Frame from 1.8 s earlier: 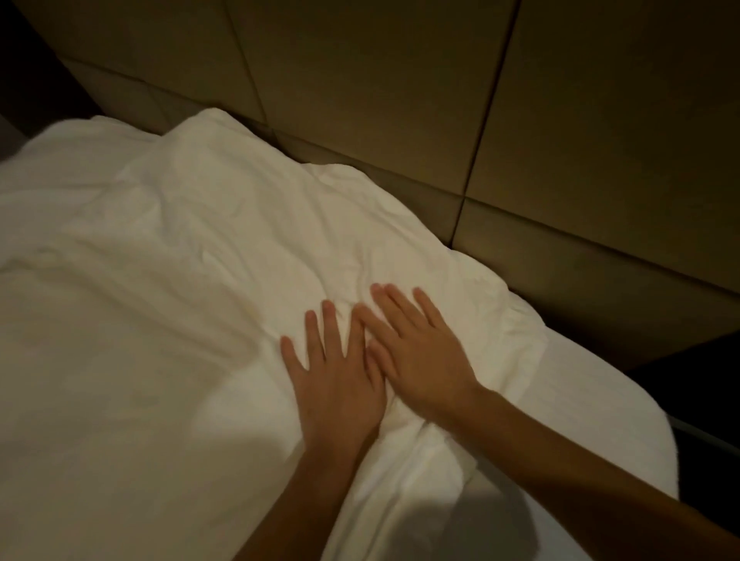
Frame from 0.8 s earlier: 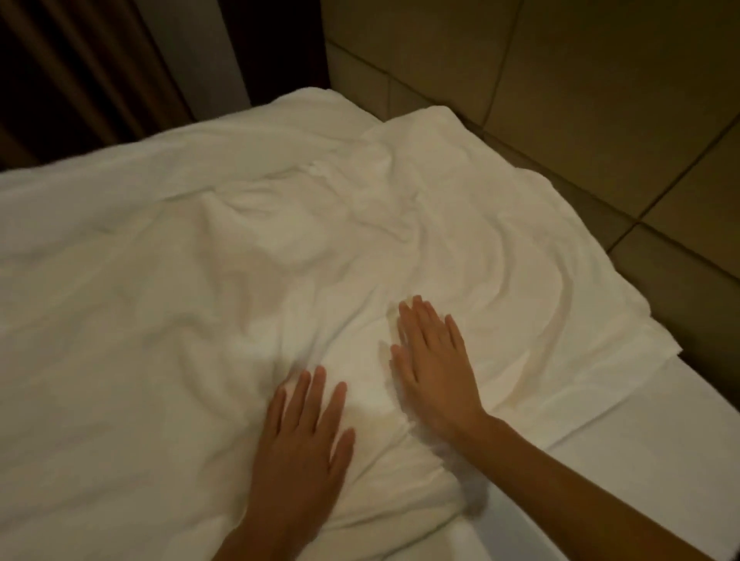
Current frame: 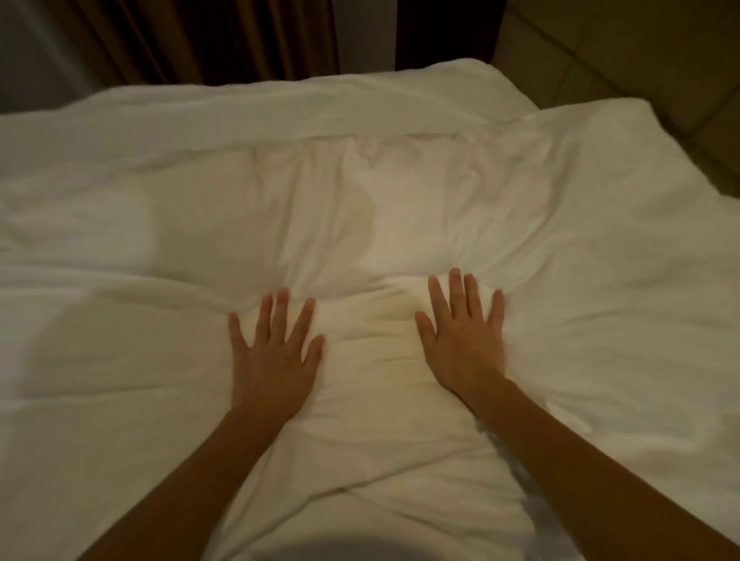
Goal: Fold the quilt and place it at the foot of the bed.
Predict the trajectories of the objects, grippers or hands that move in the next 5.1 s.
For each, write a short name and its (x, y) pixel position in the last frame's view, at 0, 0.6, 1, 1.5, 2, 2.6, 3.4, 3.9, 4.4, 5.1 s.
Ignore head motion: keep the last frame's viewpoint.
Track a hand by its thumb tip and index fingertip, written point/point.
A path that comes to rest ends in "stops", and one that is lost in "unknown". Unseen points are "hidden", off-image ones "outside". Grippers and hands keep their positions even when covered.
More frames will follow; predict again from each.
white quilt: (358, 341) (365, 325) (318, 293) (231, 280) (206, 263) (148, 258) (149, 280) (128, 291) (76, 333) (76, 405)
left hand: (315, 341)/(305, 309) (379, 319)/(369, 288) (292, 232)/(287, 204) (150, 183)/(147, 163) (146, 171)/(136, 194) (45, 162)/(27, 189) (143, 221)/(154, 219) (149, 250)/(163, 238) (108, 288)/(127, 272) (56, 496)/(68, 445)
right hand: (424, 315)/(439, 282) (409, 297)/(421, 270) (412, 209)/(428, 184) (250, 175)/(265, 152) (291, 160)/(302, 176) (189, 127)/(210, 148) (199, 204)/(219, 199) (165, 236)/(183, 222) (123, 279)/(171, 274) (153, 442)/(203, 401)

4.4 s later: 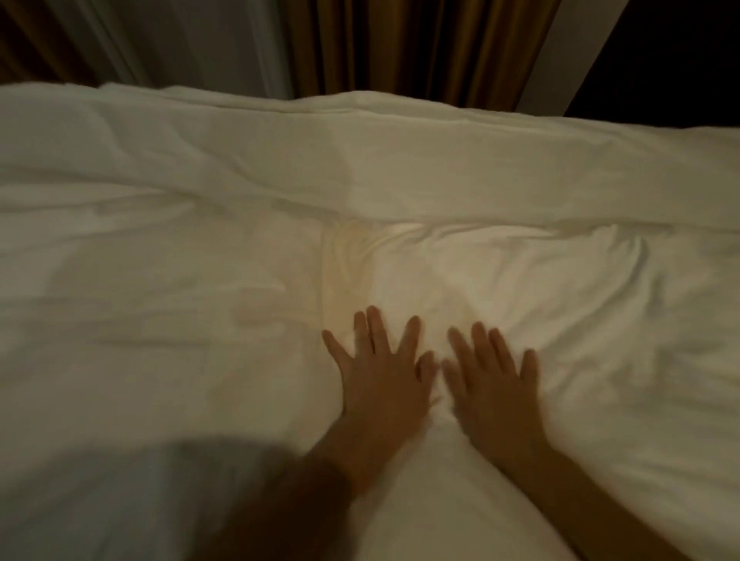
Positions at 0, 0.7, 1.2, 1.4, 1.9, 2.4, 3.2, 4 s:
white quilt: (370, 387) (414, 501) (378, 501) (340, 490) (161, 463) (67, 407) (214, 320) (215, 320)
left hand: (429, 354)/(413, 324) outside/(386, 538) outside outside/(218, 531) (87, 450)/(90, 395) (35, 345)/(57, 298) (189, 285)/(198, 261) (221, 247)/(226, 222)
right hand: (451, 351)/(459, 338) outside/(528, 526) outside outside (289, 462)/(361, 417) (123, 366)/(172, 318) (247, 287)/(274, 264) (277, 244)/(302, 223)

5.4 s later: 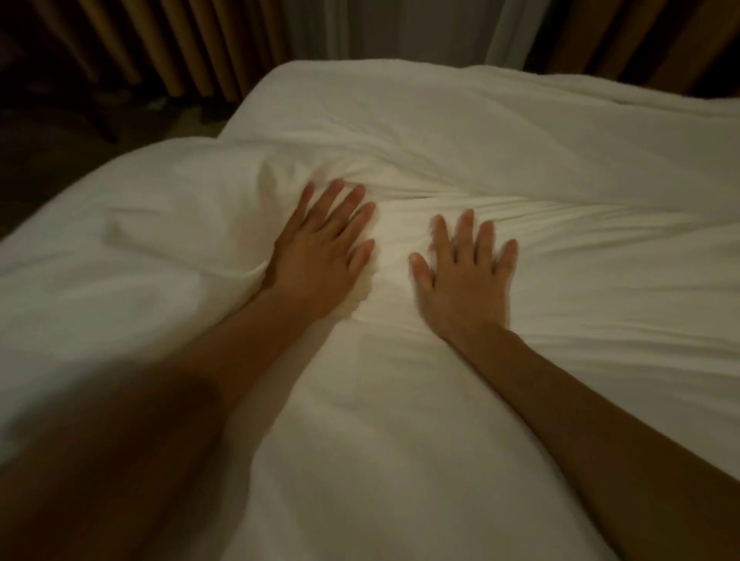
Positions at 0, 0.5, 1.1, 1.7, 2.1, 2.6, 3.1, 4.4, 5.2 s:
white quilt: (422, 370) (371, 397) (420, 539) outside (82, 512) (101, 451) (152, 392) (373, 324) (280, 304)
left hand: (366, 242)/(362, 205) (293, 288)/(294, 252) outside/(217, 498) outside/(19, 492) outside outside (71, 360)/(94, 312) (305, 208)/(365, 213) (301, 179)/(309, 200)
right hand: (416, 255)/(442, 217) (300, 311)/(333, 264) outside/(272, 507) outside/(247, 547) outside/(56, 473) outside/(56, 444) (70, 392)/(115, 336) (297, 251)/(347, 263) (225, 242)/(279, 269)

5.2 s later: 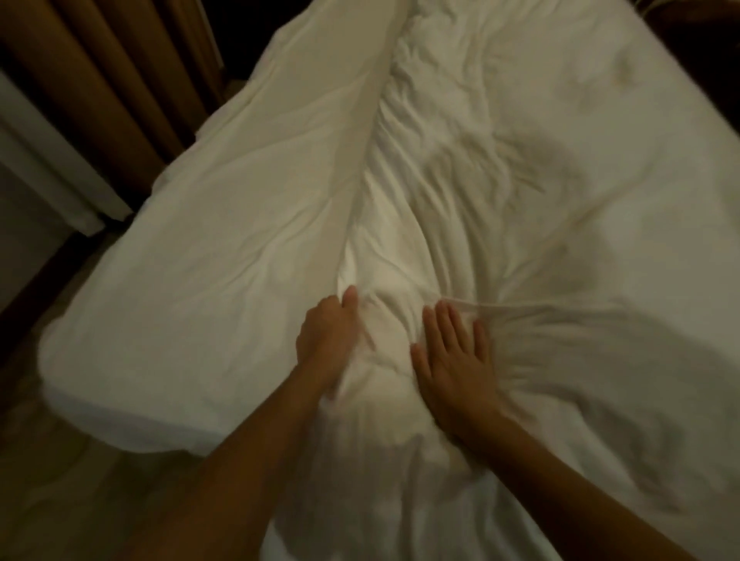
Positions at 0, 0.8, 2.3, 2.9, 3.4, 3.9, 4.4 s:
white quilt: (491, 266) (496, 261) (572, 274) (571, 264) (550, 224) (528, 185) (526, 130)
left hand: (350, 282)/(336, 304) (335, 317)/(327, 350) (340, 336)/(303, 359) (535, 324)/(533, 287) (461, 310)/(451, 281) (413, 248)/(395, 231) (445, 184)/(430, 171)
right hand: (416, 343)/(429, 306) (439, 386)/(441, 350) outside (563, 347)/(560, 313) (663, 343)/(682, 314) (641, 286)/(665, 272) (624, 189)/(636, 180)

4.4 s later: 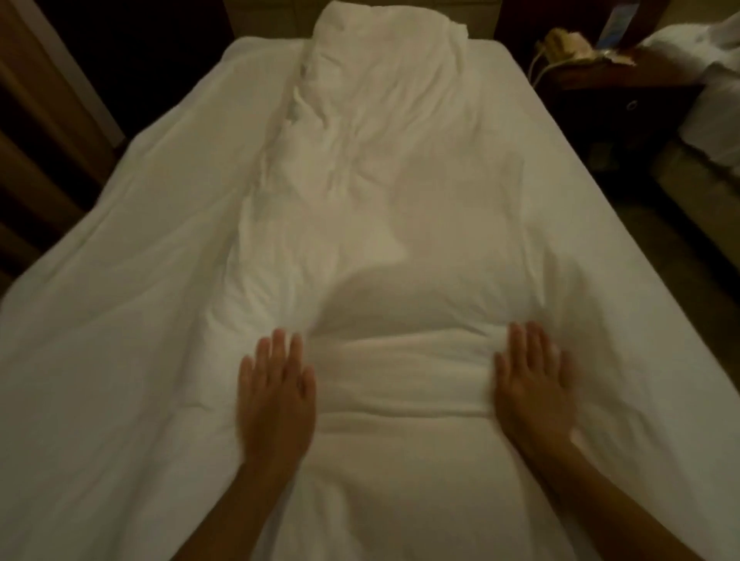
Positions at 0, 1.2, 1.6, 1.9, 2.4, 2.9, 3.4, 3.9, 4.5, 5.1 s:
white quilt: (393, 289) (376, 195) (376, 193) (374, 190) (376, 193) (379, 206) (379, 197) (387, 218) (390, 272) (389, 295)
left hand: (298, 373)/(286, 346) (371, 220)/(370, 203) (302, 208)/(292, 200) (374, 195)/(375, 173) (331, 175)/(328, 160) (300, 180)/(293, 165) (344, 232)/(339, 223) (320, 295)/(312, 294) (327, 405)/(324, 375) (350, 525)/(328, 479)
right hand: (509, 360)/(526, 336) (379, 207)/(385, 191) (452, 206)/(468, 194) (367, 177)/(367, 159) (431, 179)/(440, 163) (468, 182)/(484, 172) (430, 229)/(438, 221) (486, 284)/(499, 277) (472, 383)/(477, 362) (420, 507)/(431, 449)

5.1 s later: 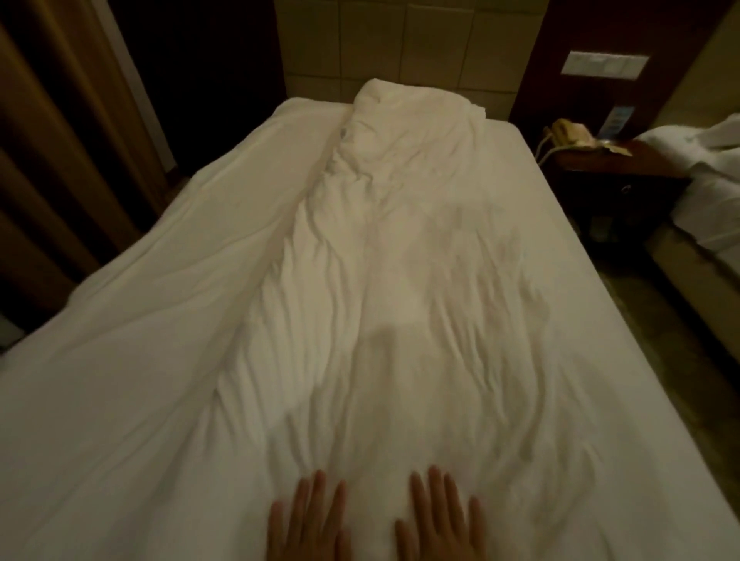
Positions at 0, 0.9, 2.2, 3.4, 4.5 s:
white quilt: (399, 324) (375, 466) outside outside outside
left hand: (344, 520)/(330, 477) outside/(317, 556) outside outside outside
right hand: (408, 504)/(422, 457) outside/(456, 547) outside outside outside

